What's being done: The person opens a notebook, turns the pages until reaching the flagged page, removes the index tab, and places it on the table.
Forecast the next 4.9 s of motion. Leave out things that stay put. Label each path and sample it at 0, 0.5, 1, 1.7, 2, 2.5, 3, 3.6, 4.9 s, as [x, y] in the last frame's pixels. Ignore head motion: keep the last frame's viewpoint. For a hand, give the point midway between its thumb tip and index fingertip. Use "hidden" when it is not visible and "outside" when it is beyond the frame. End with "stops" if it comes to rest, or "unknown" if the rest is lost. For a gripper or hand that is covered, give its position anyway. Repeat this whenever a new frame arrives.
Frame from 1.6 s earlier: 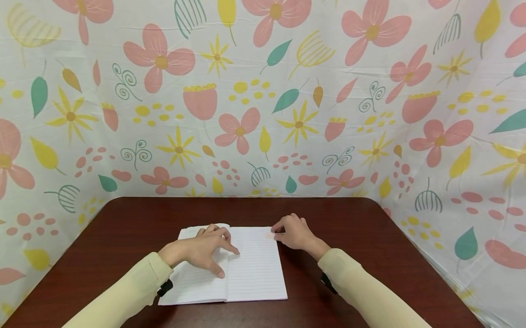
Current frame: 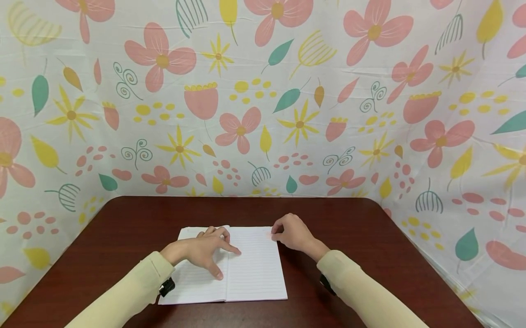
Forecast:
pale pink index tab: [274, 236] [275, 238] [294, 234] [301, 233] [300, 233] [299, 233] [300, 233] [301, 234] [306, 234]
right hand: [281, 236] [282, 237] [301, 234] [309, 232] [309, 233] [308, 233] [307, 232] [306, 235] [325, 239]

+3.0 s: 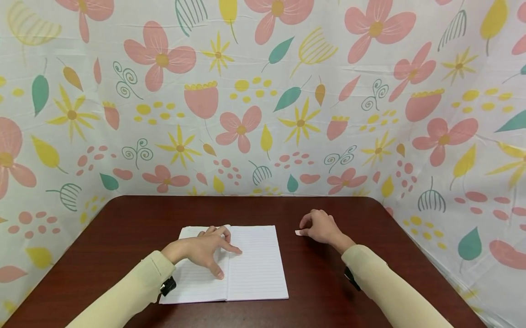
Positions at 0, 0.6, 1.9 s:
right hand: [308, 231] [308, 234] [326, 239]

